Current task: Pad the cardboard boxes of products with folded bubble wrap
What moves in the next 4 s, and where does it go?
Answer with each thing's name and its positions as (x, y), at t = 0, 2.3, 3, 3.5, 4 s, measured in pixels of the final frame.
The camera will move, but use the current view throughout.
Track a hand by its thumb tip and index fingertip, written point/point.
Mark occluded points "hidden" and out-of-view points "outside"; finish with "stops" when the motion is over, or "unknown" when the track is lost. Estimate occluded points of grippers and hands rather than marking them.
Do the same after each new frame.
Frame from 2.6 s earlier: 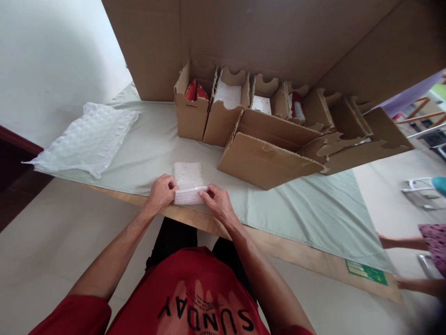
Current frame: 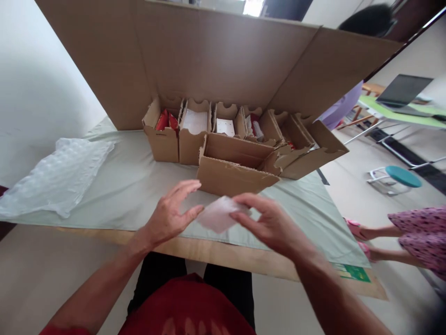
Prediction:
small bubble wrap sheet: (220, 215) (250, 166) (262, 167) (255, 163) (166, 179)
cardboard box of red and white snack packets: (237, 167) (233, 170) (245, 175) (238, 170) (145, 193)
left hand: (202, 205)/(203, 188) (202, 168)/(206, 160) (194, 177)/(202, 162) (189, 179)/(196, 160) (102, 225)/(112, 203)
right hand: (229, 210)/(227, 208) (260, 181)/(263, 164) (293, 189)/(277, 173) (287, 189)/(274, 168) (184, 188)/(183, 168)

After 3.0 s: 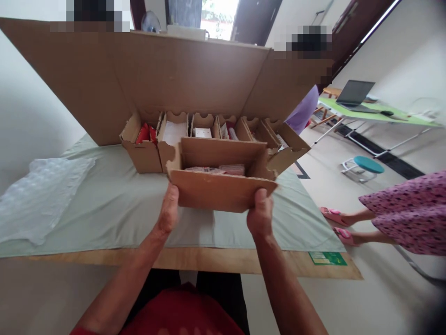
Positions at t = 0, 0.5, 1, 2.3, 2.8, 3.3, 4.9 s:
small bubble wrap sheet: (232, 169) (225, 167) (145, 190) (128, 192) hidden hidden hidden
cardboard box of red and white snack packets: (220, 178) (213, 174) (121, 207) (106, 191) (91, 176) (111, 146) (112, 148)
left hand: (170, 185)/(180, 170) (165, 188)/(173, 169) (77, 245)/(90, 221) (76, 203)/(80, 193) (101, 205)/(91, 196) (113, 170)/(107, 159) (116, 175)/(105, 164)
right hand: (260, 186)/(249, 173) (254, 187)/(245, 169) (162, 197)/(162, 177) (132, 249)/(125, 243) (123, 204)/(120, 185) (123, 190)/(132, 167) (132, 147)/(131, 151)

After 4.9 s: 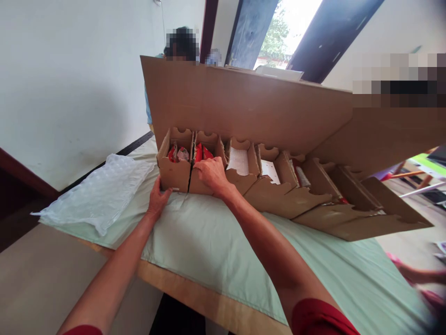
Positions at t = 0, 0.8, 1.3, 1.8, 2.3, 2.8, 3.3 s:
left hand: (171, 188)/(163, 174) (168, 189)/(163, 177) (166, 188)/(160, 175) (163, 190)/(158, 180) (188, 229)/(184, 211) (195, 244)/(194, 235) (282, 253)/(288, 252)
right hand: (199, 169)/(194, 170) (236, 178)/(234, 178) (236, 162)/(230, 163) (223, 243)/(223, 245) (250, 304)/(243, 286) (254, 303)/(246, 292) outside

